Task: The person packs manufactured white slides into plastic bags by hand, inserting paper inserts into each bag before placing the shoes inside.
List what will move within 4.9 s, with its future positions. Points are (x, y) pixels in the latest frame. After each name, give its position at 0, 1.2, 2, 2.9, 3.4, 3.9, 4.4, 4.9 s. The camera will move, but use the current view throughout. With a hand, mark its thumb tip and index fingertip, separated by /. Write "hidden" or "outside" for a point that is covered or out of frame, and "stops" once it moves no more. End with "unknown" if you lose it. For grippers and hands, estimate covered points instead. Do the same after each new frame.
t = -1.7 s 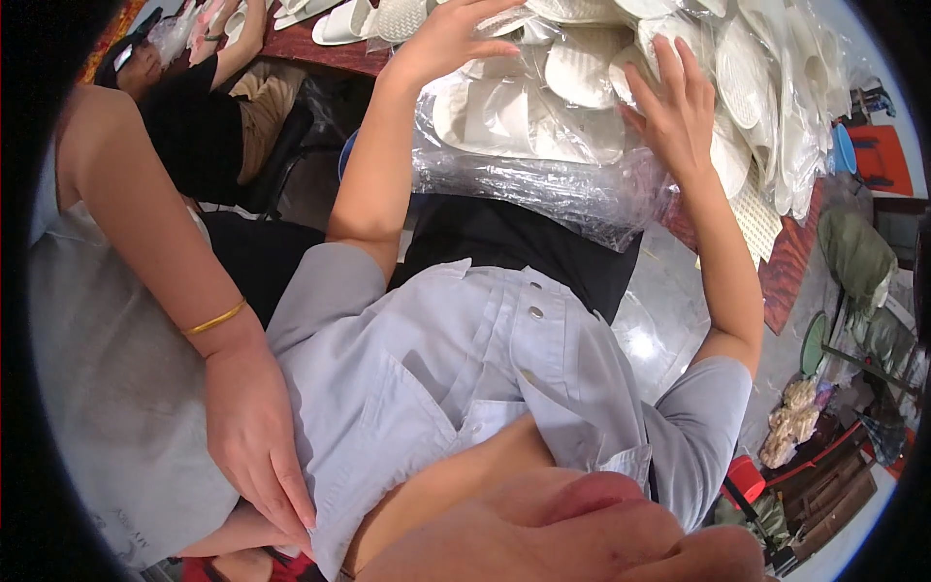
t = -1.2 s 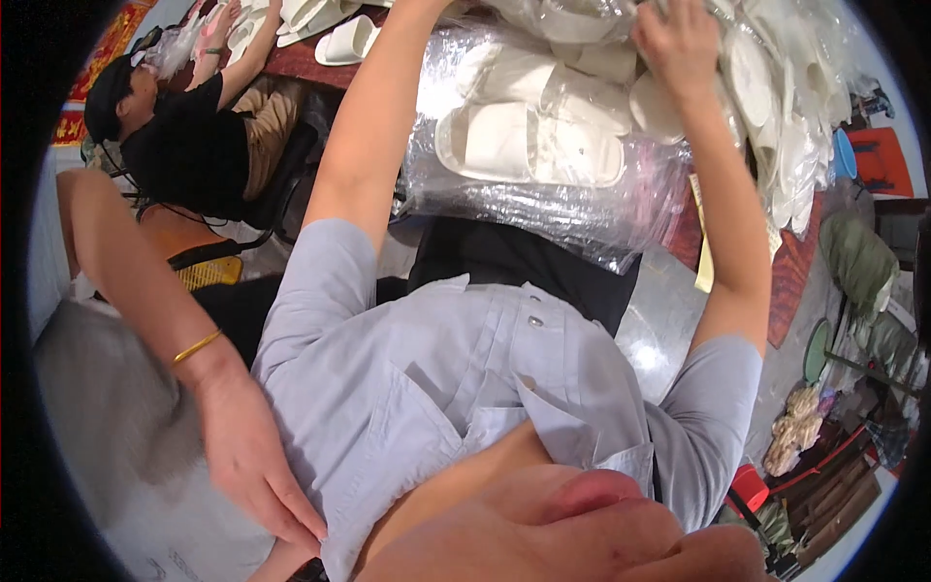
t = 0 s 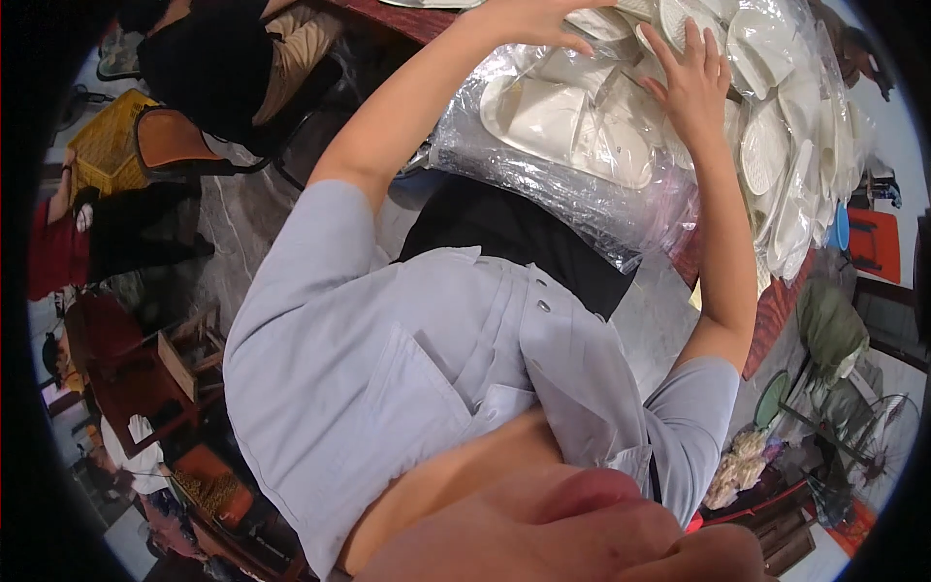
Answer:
pair of white slides: (570, 121) (570, 121) (570, 121) (570, 121) (576, 116) (612, 173) (615, 181) (714, 323)
clear plastic bag: (573, 128) (581, 123) (592, 124) (568, 110) (570, 107) (561, 123) (587, 143) (578, 142)
bagged white slides: (650, 29) (692, 80) hidden hidden hidden hidden hidden hidden
left hand: (579, 44)/(615, 1) (532, 61)/(531, 42) (511, 56)/(515, 41) (524, 65)/(529, 53) (521, 69)/(530, 55) (513, 75)/(526, 56) (594, 134)/(613, 115) (597, 159)/(616, 117)
right hand: (655, 73)/(646, 27) (637, 181)/(622, 150) (620, 209)/(629, 205) (633, 179)/(620, 159) (579, 150)/(574, 132) (616, 201)/(613, 198) (616, 204)/(616, 204) (718, 336)/(725, 317)

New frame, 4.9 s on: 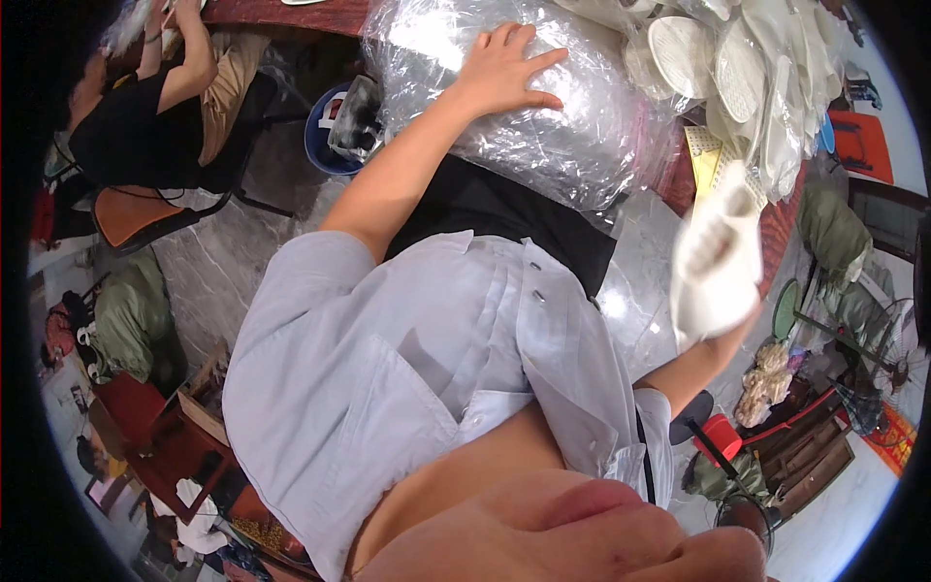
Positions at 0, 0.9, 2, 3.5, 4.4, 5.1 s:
pair of white slides: (717, 255) (568, 62) (562, 87) (561, 87) (569, 82) (463, 49)
clear plastic bag: (531, 95) (496, 87) stops
left hand: (558, 104)/(569, 57) outside (588, 71)/(589, 25) (583, 70)/(592, 26) (583, 67)/(594, 22) (440, 14)/outside
right hand: (724, 268)/(728, 245) (554, 63)/(560, 54) (644, 114)/(648, 104) (641, 136)/(642, 134) (609, 153)/(610, 146) (606, 149)/(609, 140)

